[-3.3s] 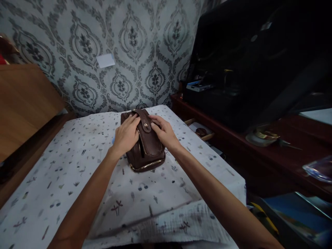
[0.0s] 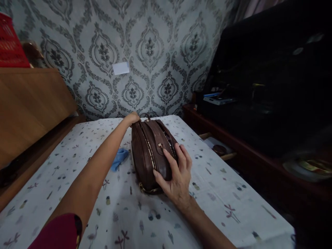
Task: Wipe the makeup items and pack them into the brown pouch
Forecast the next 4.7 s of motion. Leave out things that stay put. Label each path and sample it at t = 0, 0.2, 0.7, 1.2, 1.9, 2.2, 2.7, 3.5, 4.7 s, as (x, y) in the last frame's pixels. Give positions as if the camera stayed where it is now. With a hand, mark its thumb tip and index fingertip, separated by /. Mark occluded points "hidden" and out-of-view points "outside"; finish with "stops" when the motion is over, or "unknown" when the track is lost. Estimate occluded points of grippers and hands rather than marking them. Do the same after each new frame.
left hand: (144, 118)/(142, 118) (144, 115)/(141, 114) (138, 117)/(139, 117) (144, 116)/(143, 117) (156, 119)/(152, 120) (155, 117)/(150, 118) (152, 106)/(150, 109) (155, 118)/(148, 117) (141, 118)/(137, 119)
right hand: (155, 168)/(163, 150) (156, 168)/(164, 150) (155, 168)/(165, 151) (156, 169)/(165, 151) (157, 170)/(164, 153) (157, 171)/(165, 153) (157, 171)/(165, 153) (147, 146)/(158, 128) (142, 149)/(147, 133)

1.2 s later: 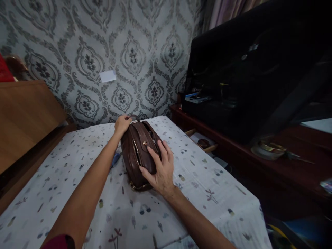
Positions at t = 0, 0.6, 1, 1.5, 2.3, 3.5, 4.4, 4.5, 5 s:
left hand: (131, 119)/(131, 120) (142, 120)/(139, 122) (142, 119)/(137, 120) (137, 110)/(136, 112) (141, 119)/(135, 120) (128, 121)/(124, 123) (128, 119)/(129, 121) (132, 119)/(133, 118) (142, 117)/(138, 120)
right hand: (142, 165)/(147, 148) (142, 165)/(147, 149) (142, 166)/(148, 149) (142, 166)/(148, 149) (132, 145)/(143, 128) (128, 148)/(133, 133) stops

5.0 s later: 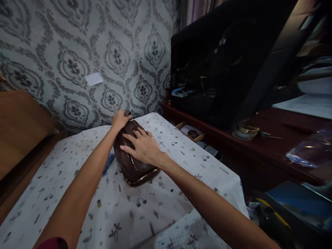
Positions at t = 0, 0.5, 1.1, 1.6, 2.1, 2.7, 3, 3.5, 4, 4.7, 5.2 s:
left hand: (132, 116)/(127, 119) (132, 117)/(129, 121) (118, 122)/(116, 125) (117, 125)/(118, 125) (118, 127)/(118, 130) (120, 125)/(115, 130) (129, 122)/(127, 122) (133, 118)/(129, 123) (127, 124)/(126, 123) (116, 129)/(119, 129) (122, 134)/(121, 137)
right hand: (120, 147)/(123, 134) (120, 147)/(123, 134) (121, 153)/(121, 139) (120, 151)/(121, 141) (120, 151)/(122, 137) (120, 151)/(123, 138) (122, 152)/(126, 136) (124, 153)/(129, 138) (126, 153)/(127, 138) (125, 154)/(125, 144) (125, 154)/(125, 142)

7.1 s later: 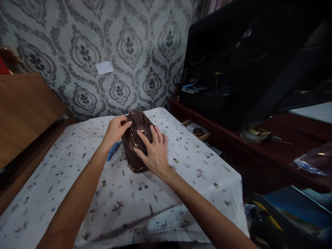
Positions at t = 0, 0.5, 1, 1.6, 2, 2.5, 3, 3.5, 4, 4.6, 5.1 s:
left hand: (131, 123)/(126, 127) (131, 124)/(130, 129) (135, 133)/(134, 139) (148, 123)/(146, 123) (149, 119)/(146, 123) (155, 124)/(152, 127) (133, 131)/(133, 132) (136, 133)/(135, 130) (134, 131)/(132, 133) (136, 146)/(137, 149) (143, 163)/(149, 155)
right hand: (135, 147)/(138, 132) (134, 148)/(139, 131) (134, 147)/(138, 134) (151, 149)/(154, 136) (151, 150)/(152, 135) (152, 150)/(152, 136) (144, 156)/(148, 142) (142, 157)/(138, 147) (144, 157)/(136, 150) (144, 157)/(137, 150) (154, 142)/(157, 132)

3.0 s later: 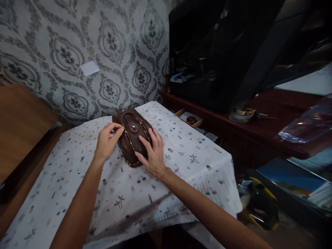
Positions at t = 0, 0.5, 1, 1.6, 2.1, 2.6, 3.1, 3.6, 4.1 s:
left hand: (123, 128)/(123, 129) (127, 129)/(126, 127) (124, 128)/(122, 130) (127, 141)/(128, 144) (137, 157)/(141, 149) (137, 158)/(144, 151) (138, 158)/(142, 153) (137, 161)/(141, 155) (138, 161)/(141, 156)
right hand: (137, 150)/(139, 137) (136, 152)/(130, 143) (138, 152)/(129, 146) (138, 152)/(130, 145) (144, 136)/(146, 125) (143, 135)/(137, 134) (143, 147)/(138, 146) (138, 152)/(140, 156) (139, 157)/(139, 159)

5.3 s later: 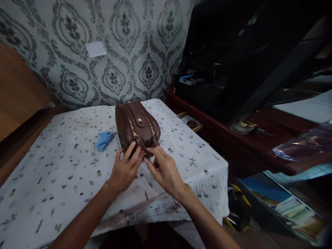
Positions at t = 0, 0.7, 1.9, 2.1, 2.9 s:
right hand: (146, 158)/(143, 153) (153, 155)/(151, 157) (153, 156)/(151, 156) (146, 158)/(145, 162) (140, 137)/(146, 140)

